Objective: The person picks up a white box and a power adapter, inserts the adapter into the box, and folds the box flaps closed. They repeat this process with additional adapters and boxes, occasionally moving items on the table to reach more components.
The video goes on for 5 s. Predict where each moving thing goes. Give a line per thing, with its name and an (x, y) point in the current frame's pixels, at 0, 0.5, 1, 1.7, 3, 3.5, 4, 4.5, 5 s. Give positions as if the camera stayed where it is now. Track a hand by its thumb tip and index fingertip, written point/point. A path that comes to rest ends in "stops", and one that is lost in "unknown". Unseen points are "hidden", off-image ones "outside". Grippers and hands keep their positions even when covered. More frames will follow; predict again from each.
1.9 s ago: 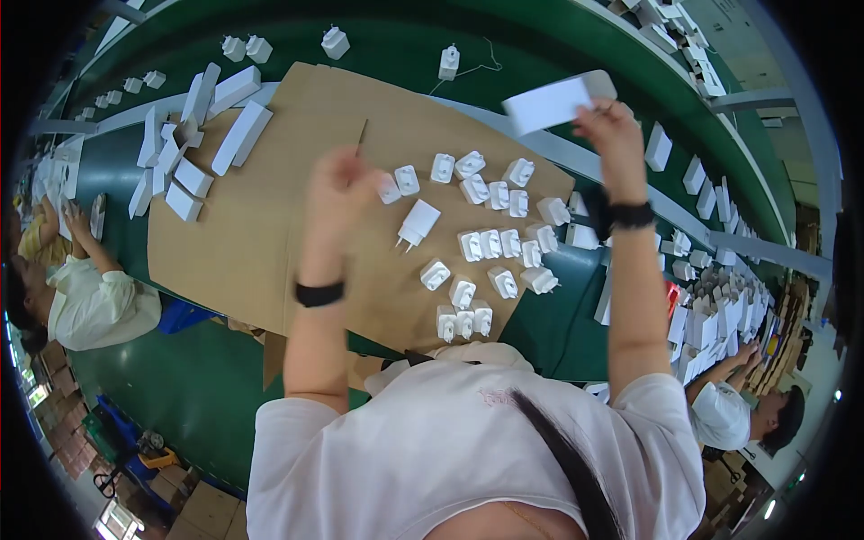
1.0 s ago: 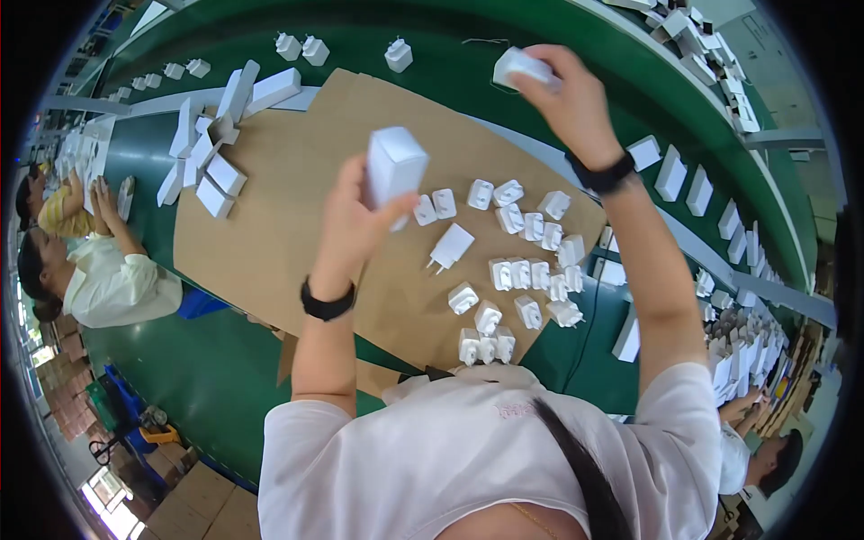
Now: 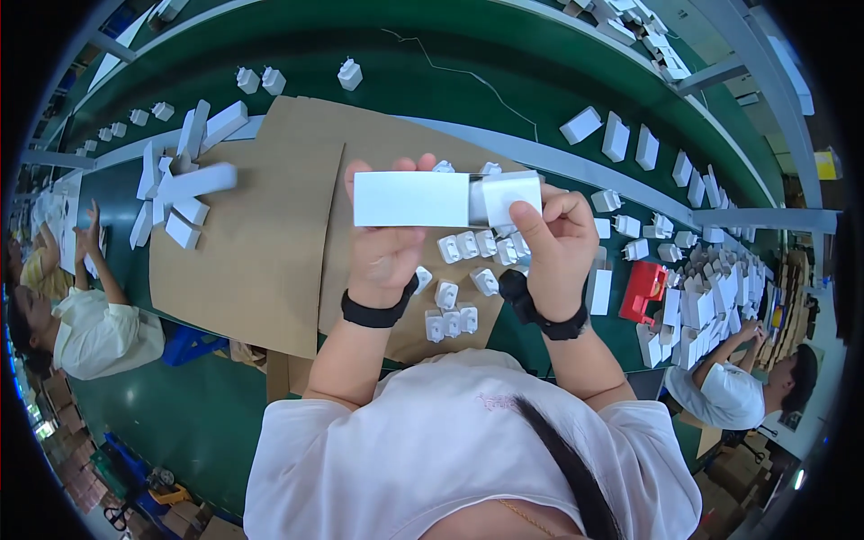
white carton: (412, 198) (385, 198) (501, 101) (592, 126) stops
white carton: hidden (254, 127) (254, 127) (315, 177) (432, 220) (462, 181) (575, 116) stops
white carton: (190, 209) (190, 209) (190, 209) (190, 209) (190, 209) (190, 209) (182, 207) (202, 199) (423, 223)
white power adapter: (350, 76) (350, 76) (350, 76) (350, 76) (350, 76) (350, 76) (350, 76) (441, 73) (466, 217)
left hand: (427, 233)/(375, 175) (422, 228)/(365, 184) (326, 157)/(297, 126) (288, 167)/(284, 153) (443, 240)/(388, 212) (464, 211)/(404, 171) (206, 205)/(177, 217) (217, 222)/(201, 216) (423, 251)/(388, 215)
right hand: (520, 205)/(541, 208) (459, 223)/(473, 162) (516, 94)/(525, 78) (504, 178)/(505, 146) (503, 181)/(507, 143) (463, 165)/(510, 80) (500, 70)/(511, 59) (480, 75)/(469, 64) (514, 206)/(543, 140)

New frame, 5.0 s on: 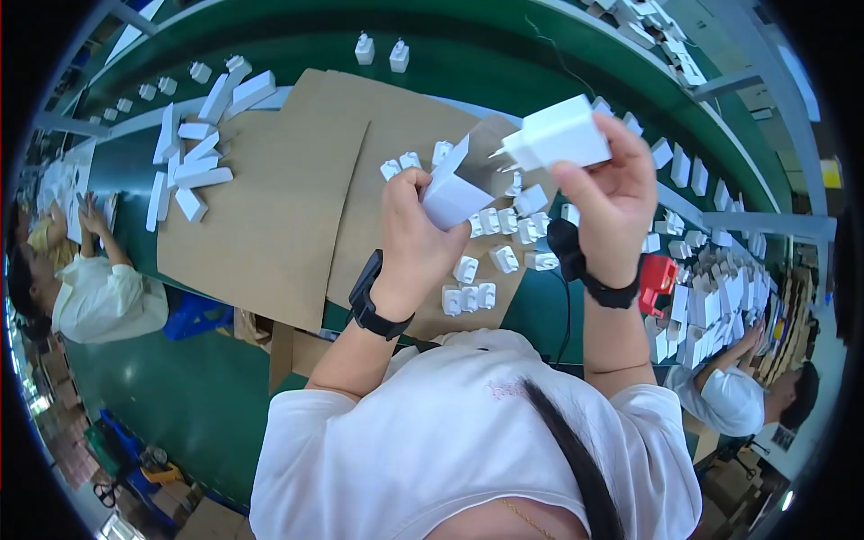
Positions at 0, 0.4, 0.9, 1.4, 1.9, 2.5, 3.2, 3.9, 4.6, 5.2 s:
white carton: (456, 193) (469, 199) (546, 105) (596, 113) stops
white power adapter: (558, 136) (523, 194) hidden hidden hidden hidden hidden hidden hidden hidden
white carton: (205, 177) (205, 177) (205, 177) (195, 170) (317, 201) (508, 254) (576, 304) (570, 106) (601, 122) (601, 122)
white power adapter: (443, 153) (443, 153) (443, 153) (443, 153) (463, 131) (695, 259) hidden hidden hidden hidden
white carton: hidden hidden hidden hidden (207, 159) (207, 159) (207, 159) (220, 161) (312, 158) (585, 353)
white power adapter: (576, 217) (576, 217) (576, 217) (576, 217) (576, 217) (576, 217) (576, 217) (576, 217) (617, 214) (687, 342)
left hand: (456, 219)/(427, 179) (470, 226)/(442, 183) (293, 161)/(254, 153) (191, 185)/(187, 161) (340, 209)/(317, 186) (523, 291)/(489, 220) (591, 344)/(585, 287) (216, 178)/(208, 153) (339, 185)/(301, 148) (570, 372)/(574, 298)
right hand: (558, 170)/(586, 114) (538, 197)/(547, 167) (565, 95)/(576, 78) (516, 124)/(510, 90) (469, 142)/(474, 122) (707, 280)/(698, 222) (615, 325)/(658, 275) (580, 114)/(588, 85) (621, 230)/(629, 185) (686, 365)/(722, 328)

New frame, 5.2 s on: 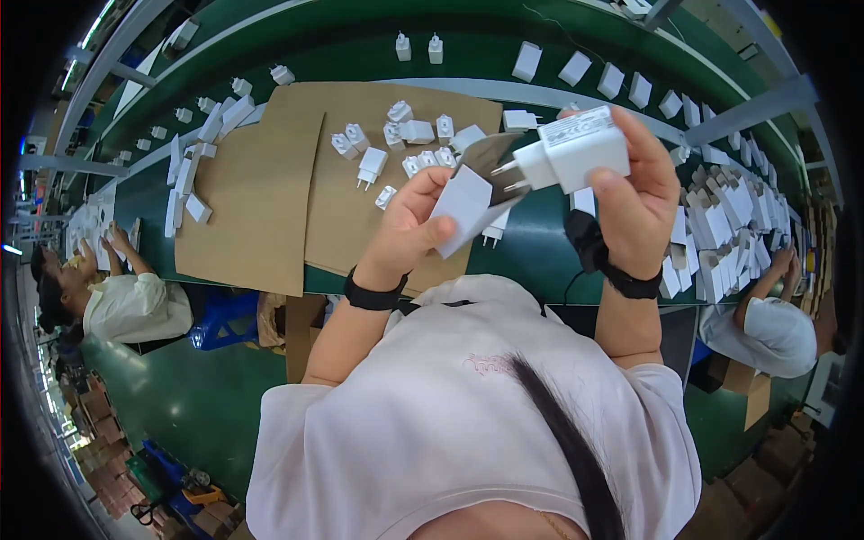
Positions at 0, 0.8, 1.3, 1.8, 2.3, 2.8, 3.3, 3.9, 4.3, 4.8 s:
white carton: (463, 205) (488, 226) (477, 164) (565, 73) (550, 58) (550, 58) (550, 58) hidden hidden hidden
white power adapter: (574, 148) (523, 170) hidden hidden hidden hidden hidden hidden hidden hidden
white carton: hidden hidden (207, 144) (207, 144) (205, 147) (364, 136) (498, 173) (509, 75) (556, 73) hidden
white power adapter: (435, 50) (435, 50) (435, 50) (435, 50) (479, 48) (471, 34) (540, 135) hidden hidden hidden
white carton: (197, 208) (197, 208) (197, 208) (197, 208) (197, 208) (197, 208) (197, 208) (197, 208) (197, 198) (222, 177)
white power adapter: (402, 47) (402, 47) (402, 47) (402, 47) (402, 47) (402, 47) (402, 47) (402, 47) (402, 47) (477, 49)
left hand: (452, 228)/(460, 171) (458, 182)/(495, 183) (454, 132)/(487, 145) (227, 183)/(214, 185) (218, 160)/(200, 162) (408, 161)/(357, 136) (523, 190)/(482, 141) (368, 140)/(319, 116) (205, 201)/(192, 201) (242, 183)/(221, 182)
right hand: (591, 180)/(603, 108) (552, 175)/(543, 152) (517, 148)/(513, 99) (543, 50)/(548, 32) (487, 48)/(489, 50) (506, 61)/(492, 26) (519, 164)/(553, 122) (518, 62)/(522, 53) (531, 33)/(542, 23) (487, 43)/(486, 42)

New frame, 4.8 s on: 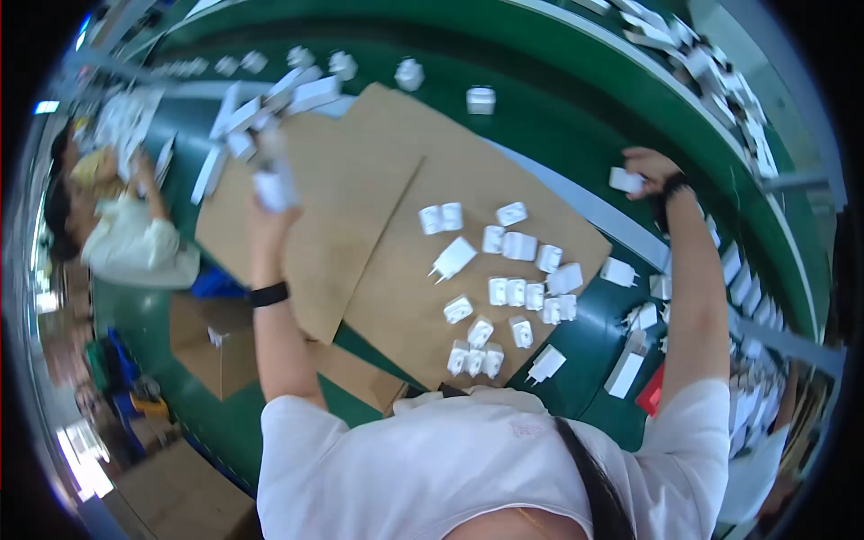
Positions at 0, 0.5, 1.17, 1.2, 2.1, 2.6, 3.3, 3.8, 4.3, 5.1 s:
white carton: (274, 182) (580, 372) (625, 302) (638, 261) (679, 211) stops
white carton: (315, 94) (315, 94) (315, 94) (315, 94) (338, 87) (425, 265) (558, 388) (554, 387) (583, 264) (673, 208)
white power adapter: (620, 273) (620, 273) (620, 273) (620, 273) (620, 273) (638, 321) (664, 433) (609, 400) hidden hidden
left hand: (296, 203)/(270, 187) (574, 390)/(568, 352) (527, 371)/(510, 321) (498, 353)/(469, 305) (316, 86)/(317, 77) (351, 296)/(376, 263) (555, 406)/(564, 369) (563, 410)/(563, 369) (544, 323)/(525, 250) (250, 193)/(226, 192)
right hand: (629, 158)/(625, 148) (672, 452)/(721, 425) (650, 301)/(684, 237) (659, 264)/(687, 211) (662, 269)/(670, 240) (610, 270)/(614, 265) (660, 454)/(700, 423) (596, 424)/(625, 406) (603, 281)/(629, 236) (572, 322)/(574, 290)

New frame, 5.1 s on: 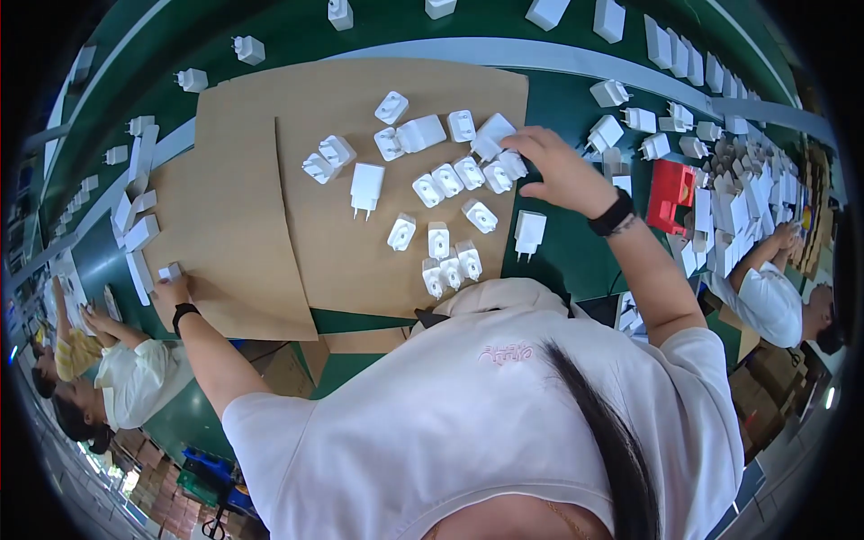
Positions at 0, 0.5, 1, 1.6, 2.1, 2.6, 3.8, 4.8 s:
white carton: (170, 274) (342, 280) (497, 320) (568, 300) (585, 280) (563, 116) stops
white power adapter: hidden (595, 207) (625, 350) (632, 339) (596, 260) hidden hidden hidden
white carton: hidden hidden (186, 286) (186, 286) (186, 286) (178, 226) (574, 378) (623, 364)
white power adapter: (440, 7) (440, 7) (440, 7) (440, 7) (440, 7) (440, 7) (677, 274) hidden
left hand: (180, 269)/(164, 283) (357, 287)/(306, 251) (449, 305)/(474, 269) (531, 295)/(548, 269) (520, 272)/(544, 256) (188, 245)/(161, 228) (570, 338)/(548, 262) (596, 343)/(591, 252)
right hand: (531, 183)/(512, 149) (607, 214)/(601, 150) (605, 367)/(633, 316) (620, 349)/(652, 330) (582, 297)/(631, 219) (571, 100)/(581, 72) (691, 306)/(711, 235) (633, 324)/(646, 291)

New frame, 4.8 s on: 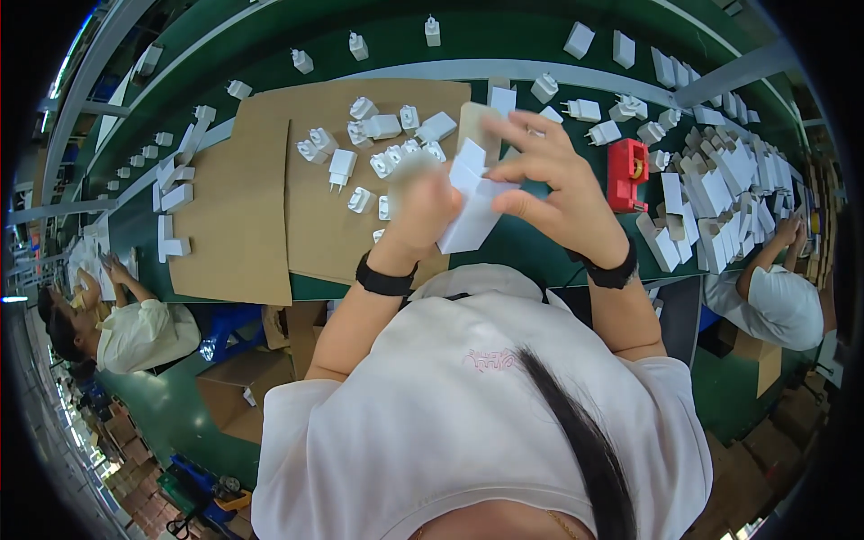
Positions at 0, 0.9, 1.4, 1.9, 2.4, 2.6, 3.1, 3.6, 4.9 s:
white carton: (471, 205) (468, 191) (484, 198) (481, 193) (513, 91) (551, 44) (567, 45) (580, 45) (580, 45)
white power adapter: (432, 31) (432, 31) (432, 31) (432, 31) (432, 31) (432, 31) (481, 21) outside (493, 220)
white carton: (177, 247) (177, 247) (177, 247) (177, 247) (177, 247) (177, 247) (177, 247) (175, 245) (458, 204)
left hand: (448, 196)/(482, 169) (464, 166)/(457, 145) (484, 191)/(460, 160) (486, 185)/(461, 153) (346, 148)/(334, 131) (207, 206)/(186, 211) (191, 220)/(179, 240) (188, 238)/(177, 247) (392, 213)/(466, 193)
right hand: (502, 194)/(504, 160) (489, 169)/(485, 147) (507, 170)/(486, 146) (504, 192)/(488, 158) (530, 75)/(524, 57) (570, 30)/(570, 27) (490, 32)/(508, 34) outside (535, 202)/(523, 124)

